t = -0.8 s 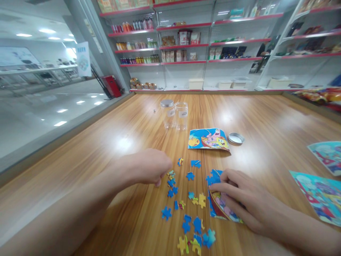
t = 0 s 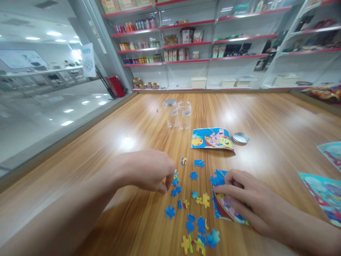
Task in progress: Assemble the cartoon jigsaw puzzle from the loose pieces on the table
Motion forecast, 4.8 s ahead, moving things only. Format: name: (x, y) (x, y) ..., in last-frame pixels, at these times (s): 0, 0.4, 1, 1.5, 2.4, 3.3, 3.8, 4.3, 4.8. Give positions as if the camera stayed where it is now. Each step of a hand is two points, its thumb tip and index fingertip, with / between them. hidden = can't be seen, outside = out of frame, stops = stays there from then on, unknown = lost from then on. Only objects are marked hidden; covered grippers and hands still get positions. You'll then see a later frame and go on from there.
left hand: (164, 190)/(167, 190) (171, 208)/(166, 205) (182, 203)/(176, 203) (192, 221)/(187, 216) (196, 233)/(205, 234) (188, 186)/(198, 196) (179, 167)/(186, 177) (179, 158)/(188, 161) (175, 163)/(171, 165)

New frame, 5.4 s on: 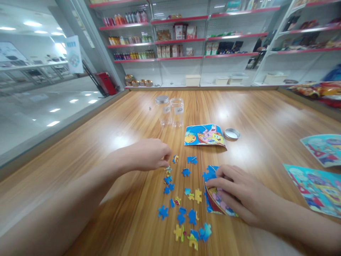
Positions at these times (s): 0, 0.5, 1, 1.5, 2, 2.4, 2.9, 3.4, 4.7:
small blue jigsaw piece: (168, 180) (168, 180) (178, 180) (192, 182) (197, 184) (200, 184) (201, 187) (202, 188) (200, 184)
blue jigsaw edge piece with a white line: (192, 160) (192, 160) (192, 160) (192, 160) (192, 160) (192, 160) (192, 160) (192, 160) (197, 165)
left hand: (168, 166)/(163, 165) (167, 172)/(164, 170) (176, 175)/(180, 179) (190, 185)/(189, 180) (195, 186)/(195, 181) (201, 191)/(199, 179) (199, 188)/(207, 190) (198, 187)/(207, 190) (199, 166)/(202, 163)
right hand: (223, 195)/(208, 188) (223, 195)/(208, 188) (224, 191)/(213, 188) (217, 217)/(200, 200) (222, 189)/(211, 184) stops

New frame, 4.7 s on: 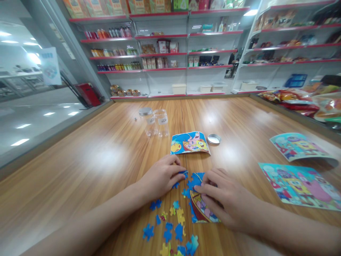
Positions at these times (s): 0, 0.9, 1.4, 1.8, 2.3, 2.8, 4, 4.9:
blue jigsaw edge piece with a white line: (184, 174) (189, 175) (190, 176) (190, 176) (191, 177) (191, 176) (187, 177) (187, 177)
left hand: (185, 175)/(188, 171) (189, 176)/(188, 174) (187, 179)/(193, 173) (186, 183)/(194, 183) (185, 186)/(194, 184) (184, 189)/(193, 184) (171, 176)/(174, 178) (173, 172)/(174, 174)
right hand: (205, 197)/(196, 195) (204, 196)/(197, 194) (204, 197)/(197, 194) (205, 197)/(198, 195) (205, 196)/(198, 195) (205, 196)/(196, 193) (208, 189)/(199, 182) (210, 190)/(202, 187)

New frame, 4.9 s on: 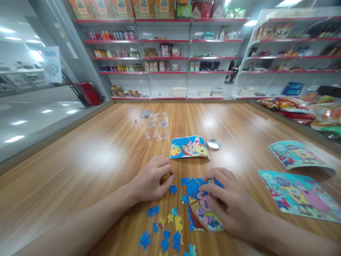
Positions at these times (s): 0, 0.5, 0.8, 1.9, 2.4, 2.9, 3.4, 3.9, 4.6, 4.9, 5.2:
left hand: (172, 176)/(172, 179) (176, 179)/(181, 180) (168, 162)/(172, 164) (167, 159)/(168, 160) (174, 166)/(176, 169) (171, 183)/(173, 185) (170, 184)/(175, 186) (184, 175)/(187, 173) (189, 179)/(186, 179) stops
right hand: (209, 197)/(201, 193) (207, 203)/(195, 192) (207, 200)/(196, 192) (211, 188)/(201, 186) (208, 191)/(198, 188) (209, 190)/(199, 187) (208, 192)/(199, 189) (205, 193)/(194, 188) (203, 195)/(191, 191) stops

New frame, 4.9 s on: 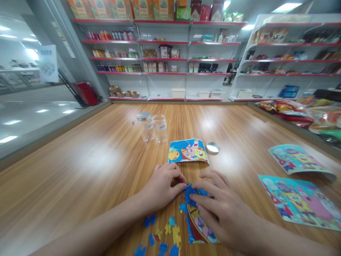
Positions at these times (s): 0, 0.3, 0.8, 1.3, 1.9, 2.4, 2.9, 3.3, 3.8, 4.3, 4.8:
left hand: (187, 185)/(185, 186) (187, 185)/(185, 186) (187, 187)/(185, 186) (188, 182)/(185, 185) (182, 187)/(185, 185) (181, 187)/(181, 185) (180, 187)/(181, 185) (181, 190)/(188, 191) (180, 192)/(188, 194) (181, 195)/(188, 196) (181, 190)/(188, 191)
right hand: (202, 204)/(190, 200) (202, 205)/(189, 200) (202, 207)/(191, 201) (201, 209)/(191, 202) (205, 206)/(193, 197) (199, 209)/(188, 194) (197, 212)/(184, 192) (204, 209)/(196, 203) (204, 205)/(197, 203) stops

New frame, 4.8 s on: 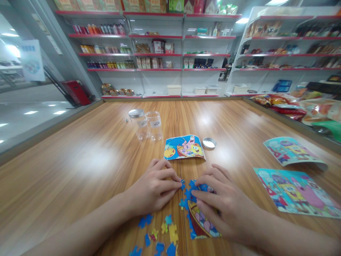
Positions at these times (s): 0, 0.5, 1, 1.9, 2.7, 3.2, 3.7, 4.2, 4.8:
left hand: (177, 188)/(185, 188) (178, 189)/(186, 189) (178, 189)/(185, 189) (170, 180)/(182, 179) (152, 166)/(155, 162) (154, 176)/(156, 175) stops
right hand: (201, 201)/(192, 198) (201, 202)/(192, 199) (201, 201)/(192, 197) (202, 199)/(192, 195) (211, 190)/(203, 190) (210, 191)/(202, 191) stops

